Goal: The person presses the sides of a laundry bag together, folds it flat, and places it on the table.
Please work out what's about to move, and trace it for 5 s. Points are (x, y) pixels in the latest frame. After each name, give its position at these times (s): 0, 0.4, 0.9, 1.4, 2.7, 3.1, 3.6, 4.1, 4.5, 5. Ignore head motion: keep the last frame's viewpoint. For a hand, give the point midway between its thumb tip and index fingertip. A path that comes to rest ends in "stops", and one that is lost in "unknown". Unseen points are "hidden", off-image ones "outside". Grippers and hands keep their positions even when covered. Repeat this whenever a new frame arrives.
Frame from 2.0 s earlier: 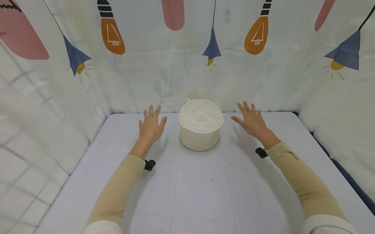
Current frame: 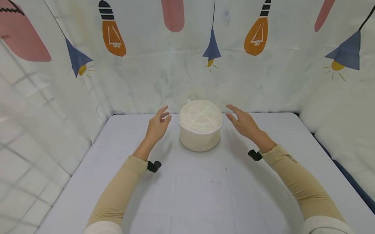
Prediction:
left hand: (163, 110) (164, 110) (166, 111) (168, 112) (174, 116) (174, 117) stops
right hand: (222, 110) (221, 110) (220, 112) (218, 115) (215, 116) stops

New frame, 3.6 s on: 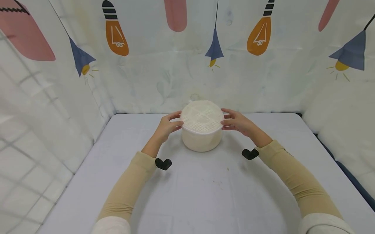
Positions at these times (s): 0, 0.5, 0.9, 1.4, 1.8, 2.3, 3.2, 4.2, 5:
left hand: (176, 117) (177, 117) (176, 118) (176, 119) (176, 120) (176, 121) (176, 123) (176, 124) (176, 126)
right hand: (217, 116) (217, 116) (216, 117) (215, 117) (215, 119) (214, 119) (214, 122) (213, 124) (213, 125)

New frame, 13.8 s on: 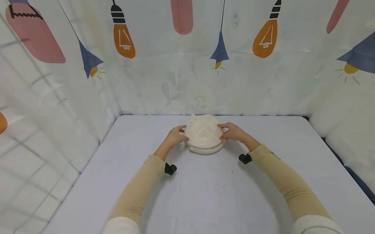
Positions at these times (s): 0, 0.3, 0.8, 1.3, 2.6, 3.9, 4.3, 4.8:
left hand: (181, 132) (182, 132) (182, 131) (187, 130) (193, 134) (193, 135) (193, 133) (194, 132)

